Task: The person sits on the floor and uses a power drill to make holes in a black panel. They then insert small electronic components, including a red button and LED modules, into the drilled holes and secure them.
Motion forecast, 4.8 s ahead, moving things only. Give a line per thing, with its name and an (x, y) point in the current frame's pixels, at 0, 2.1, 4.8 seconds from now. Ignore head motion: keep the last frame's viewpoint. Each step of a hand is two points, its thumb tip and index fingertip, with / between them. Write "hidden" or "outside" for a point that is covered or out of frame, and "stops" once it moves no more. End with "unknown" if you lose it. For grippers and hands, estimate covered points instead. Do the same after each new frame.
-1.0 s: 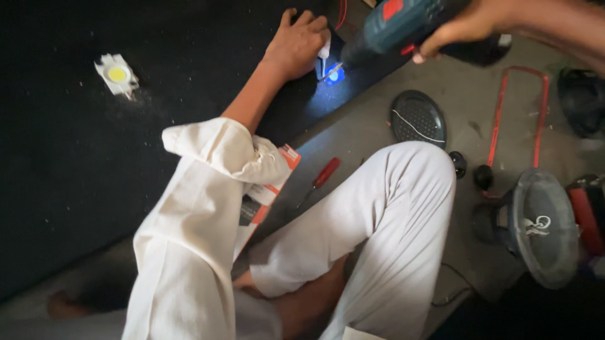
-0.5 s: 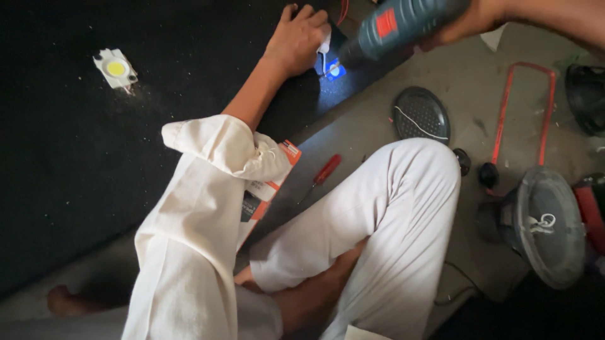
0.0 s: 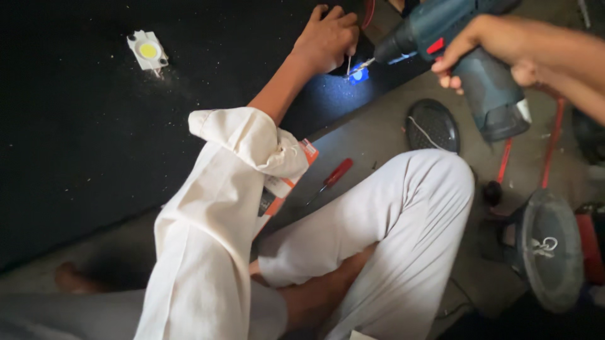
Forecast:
teal cordless power drill: (449, 28) (458, 19) (450, 21)
left hand: (340, 56)/(347, 48) outside unknown
right hand: (436, 67)/(434, 66) (437, 71)/(440, 73) (533, 53)/(499, 49)

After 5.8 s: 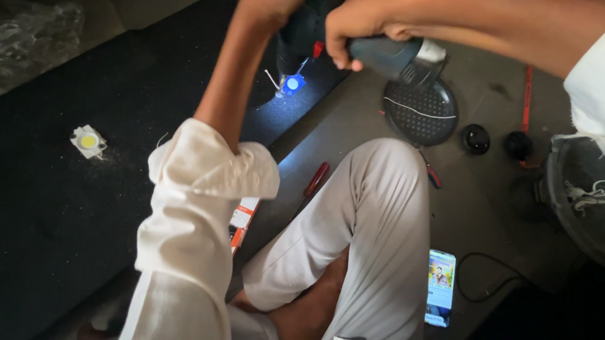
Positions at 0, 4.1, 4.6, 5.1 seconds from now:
teal cordless power drill: (310, 33) (296, 23) (311, 19) (312, 6)
right hand: (385, 23)/(363, 34) (328, 55)/(336, 57) (331, 54)/(331, 31) outside

